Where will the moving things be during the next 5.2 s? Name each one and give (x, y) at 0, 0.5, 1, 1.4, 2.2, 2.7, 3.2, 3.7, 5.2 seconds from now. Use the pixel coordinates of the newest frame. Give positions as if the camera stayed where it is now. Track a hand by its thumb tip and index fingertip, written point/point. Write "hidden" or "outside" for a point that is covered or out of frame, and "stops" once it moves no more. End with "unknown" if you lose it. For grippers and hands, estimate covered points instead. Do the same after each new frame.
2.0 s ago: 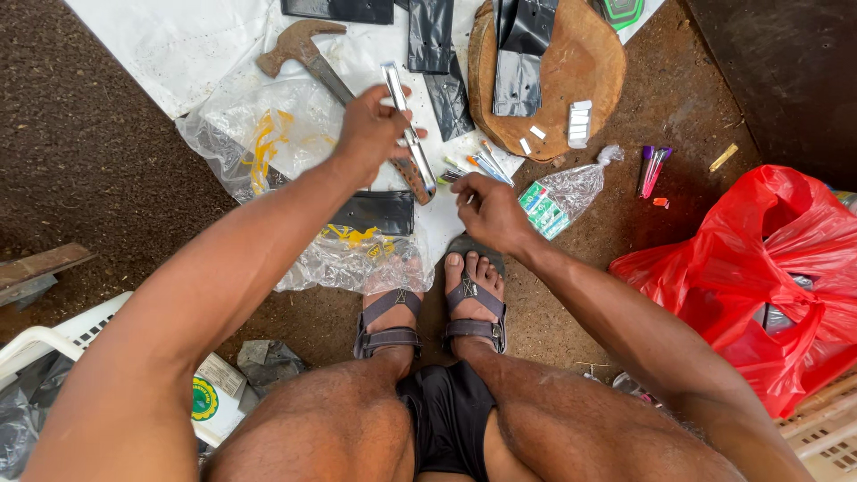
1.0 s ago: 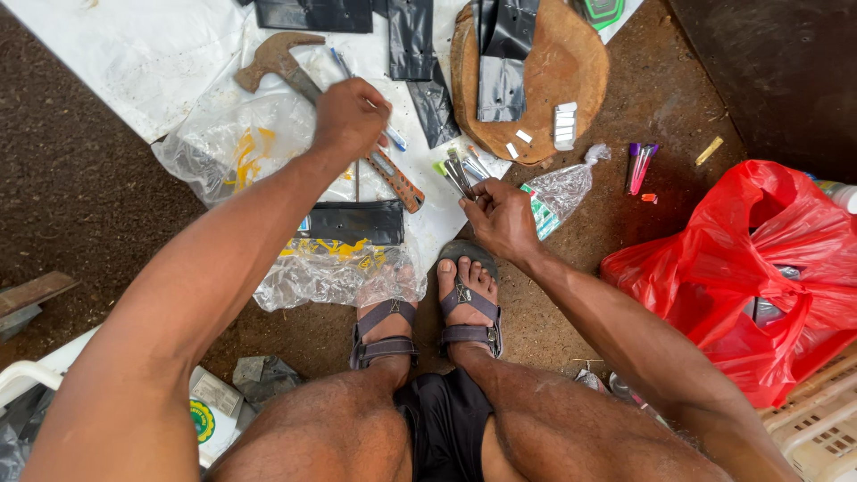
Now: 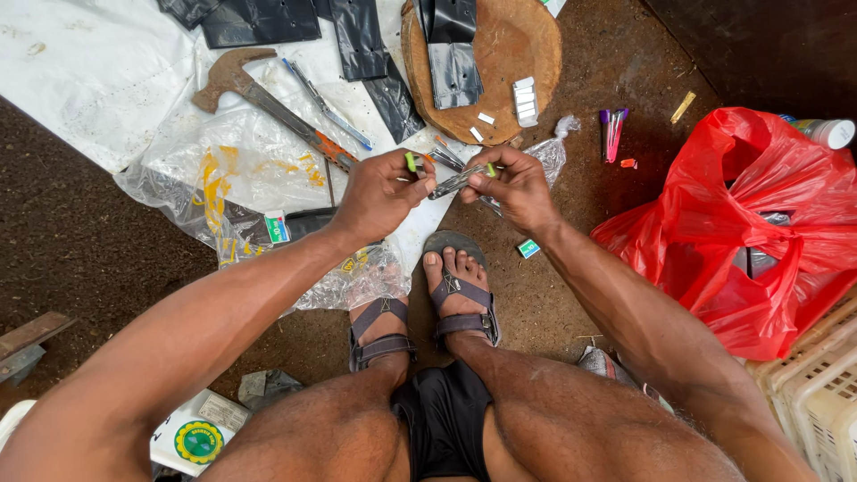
green-tipped metal stapler: (449, 177) (430, 211) (433, 225) (431, 229) (404, 238) (352, 172) (365, 187) (379, 176) (387, 228)
strip of staples: (477, 134) (477, 134) (477, 134) (477, 134) (477, 134) (465, 145) (452, 158) (438, 171) (433, 189)
left hand: (435, 188)/(436, 180) (458, 200)/(446, 209) (446, 222)/(424, 253) (434, 225)/(424, 252) (419, 230)/(431, 229) (356, 151)/(370, 159) (376, 165)/(385, 174) (412, 185)/(409, 157) (413, 216)/(439, 210)
right hand: (472, 177)/(470, 165) (473, 193)/(466, 182) (443, 233)/(434, 212) (442, 233)/(436, 220) (462, 193)/(456, 170) (469, 149)/(469, 134) (470, 148)/(462, 129) (444, 183)/(438, 172) (438, 206)/(435, 189)

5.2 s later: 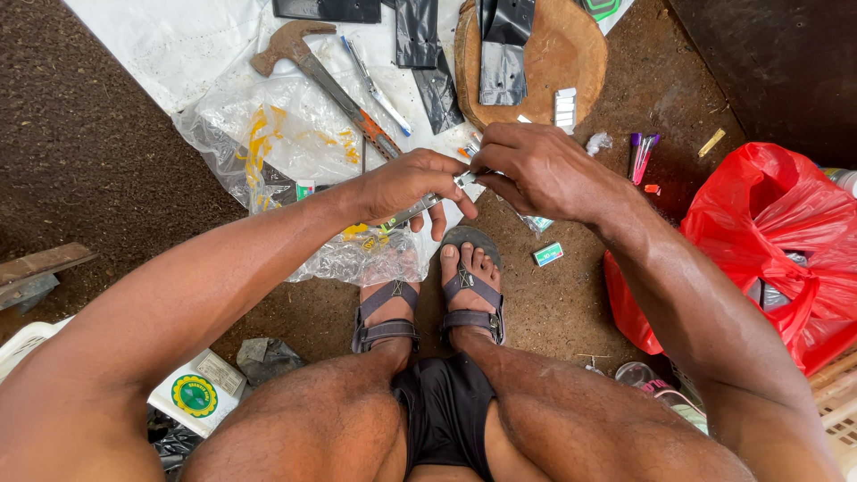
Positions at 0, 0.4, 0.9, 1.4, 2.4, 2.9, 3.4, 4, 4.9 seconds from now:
green-tipped metal stapler: (428, 201) (431, 201) (488, 126) (495, 134) (423, 134) (425, 133) (428, 133) (450, 155) (433, 198)
strip of staples: (473, 174) (479, 170) hidden hidden (474, 151) (472, 157) (475, 174) (479, 197) (480, 174)
left hand: (457, 192)/(480, 192) (457, 196)/(477, 188) (457, 170)/(475, 102) (465, 150)/(520, 108) (466, 153)/(441, 123) (464, 155)/(448, 129) (468, 161)/(459, 124) (470, 210)/(483, 151) (460, 180)/(491, 203)
right hand: (482, 186)/(482, 168) (480, 177)/(482, 169) (498, 124)/(472, 119) (511, 122)/(474, 116) (501, 158)/(480, 104) (482, 169)/(470, 108) (476, 173)/(477, 111) (493, 195)/(472, 182) (494, 188)/(492, 168)

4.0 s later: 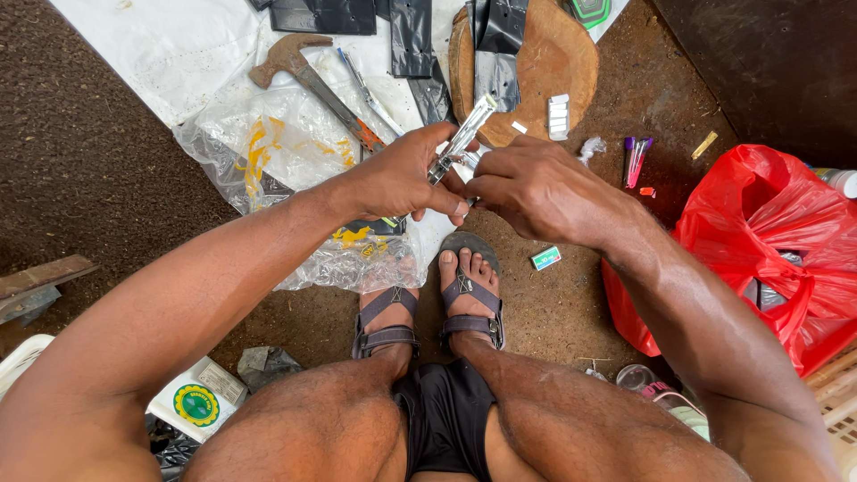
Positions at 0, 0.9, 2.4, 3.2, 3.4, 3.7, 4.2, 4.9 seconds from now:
green-tipped metal stapler: (443, 162) (427, 204) (435, 181) (412, 211) (413, 209) (417, 207) (420, 206) (420, 197)
strip of staples: (473, 202) (473, 180) hidden hidden hidden hidden hidden hidden
left hand: (464, 216)/(476, 158) (453, 186)/(485, 209) (454, 163)/(466, 182) (437, 183)/(426, 213) (441, 183)/(426, 217) (434, 165)/(441, 201) (429, 169)/(442, 192) (426, 161)/(445, 188)
right hand: (486, 200)/(465, 188) (487, 194)/(485, 174) (515, 157)/(512, 113) (458, 203)/(443, 168) (452, 206)/(439, 167) (435, 195)/(441, 186) (439, 193)/(443, 191) (439, 176)/(442, 172)

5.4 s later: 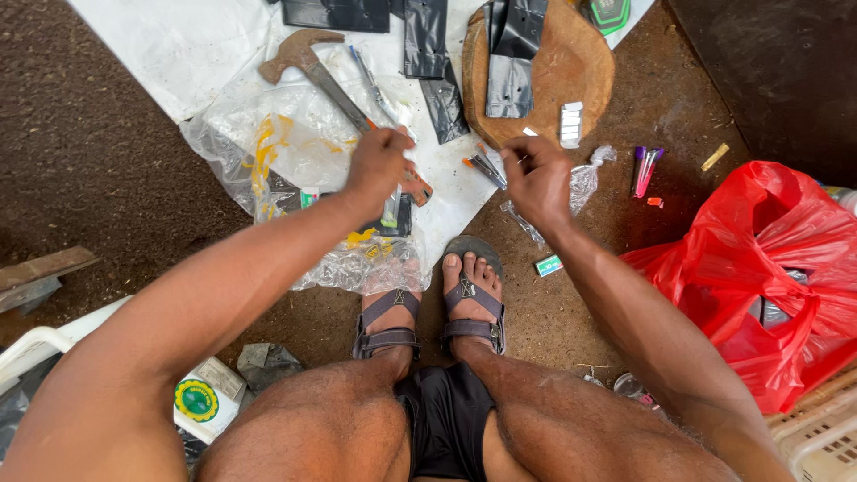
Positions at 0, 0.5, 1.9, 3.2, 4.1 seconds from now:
green-tipped metal stapler: (396, 185) (382, 87) (385, 109) stops
orange-tipped metal stapler: (486, 169) (486, 169) (476, 178) (485, 181) (459, 210)
left hand: (408, 135)/(413, 141) (375, 60)/(372, 69) (476, 192)/(467, 184) (502, 168)/(479, 201) (471, 195)/(494, 196)
right hand: (510, 153)/(508, 147) (532, 146)/(532, 141) (477, 183)/(475, 166) (509, 181)/(497, 156) (516, 184)/(509, 171)

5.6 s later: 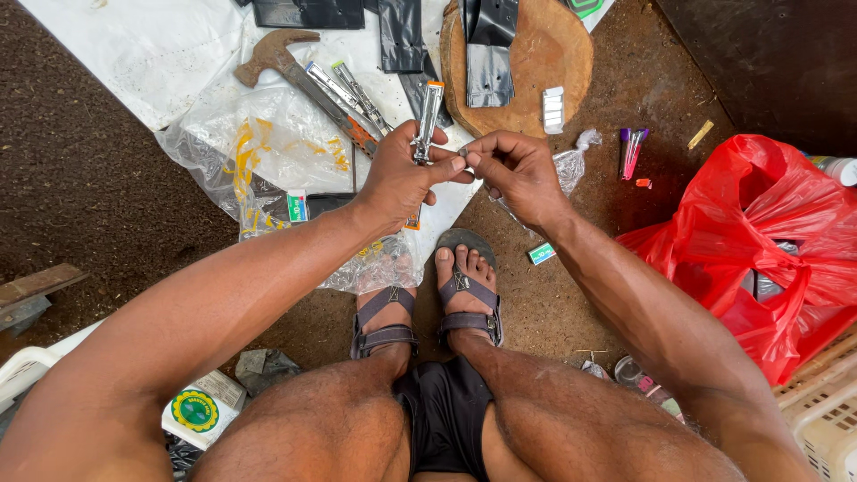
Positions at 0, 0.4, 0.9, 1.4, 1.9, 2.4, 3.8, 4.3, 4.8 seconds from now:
orange-tipped metal stapler: (422, 153) (421, 153) (435, 179) (427, 200) (423, 209) (424, 209) (421, 183) (445, 184) (534, 108)
strip of staples: (463, 154) (465, 158) (466, 204) (470, 176) (459, 189) hidden hidden hidden hidden
left hand: (458, 161)/(444, 142) (458, 168)/(447, 145) (459, 210)/(464, 169) (452, 180)/(469, 194) (449, 200)/(464, 203) (448, 204)/(467, 203) (433, 152)/(439, 161) (450, 196)/(445, 195) (447, 104)/(443, 106)
right hand: (470, 158)/(466, 157) (471, 168)/(470, 164) (480, 213)/(464, 198) (483, 178)/(480, 167) (471, 198)/(465, 182) (472, 199)/(464, 185) (460, 201)/(454, 144) (450, 197)/(445, 162) (506, 113)/(513, 109)

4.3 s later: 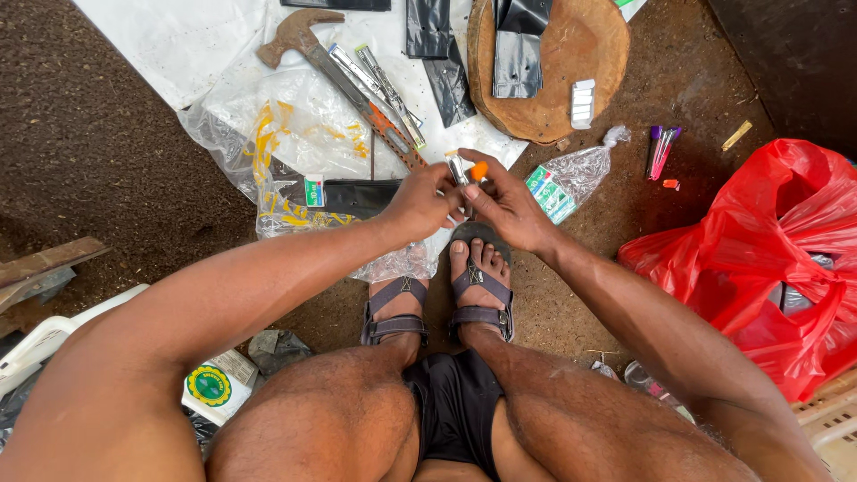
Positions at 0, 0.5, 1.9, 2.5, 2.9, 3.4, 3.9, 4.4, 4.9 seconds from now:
orange-tipped metal stapler: (463, 178) (559, 103) (590, 31) (566, 99) (568, 114) (556, 123) (567, 111) (541, 125) (516, 138)
stack of black plastic planting bags: (518, 42) (518, 42) (514, 17) (491, 103) (468, 89) (468, 94) (464, 74) (431, 39) (424, 34)
left hand: (468, 191)/(463, 190) (469, 96)/(465, 98) (506, 59)/outside (485, 117)/(513, 97) (471, 104)/(488, 61) (453, 105)/(487, 73) (474, 116)/(491, 53) (462, 107)/outside (456, 104)/outside
right hand: (469, 192)/(465, 156) (530, 107)/(538, 103) (544, 37)/(556, 16) (516, 116)/(525, 89) (512, 124)/(531, 112) (509, 130)/(528, 137) (509, 128)/(524, 121) (506, 138)/(504, 111) (492, 151)/(507, 135)

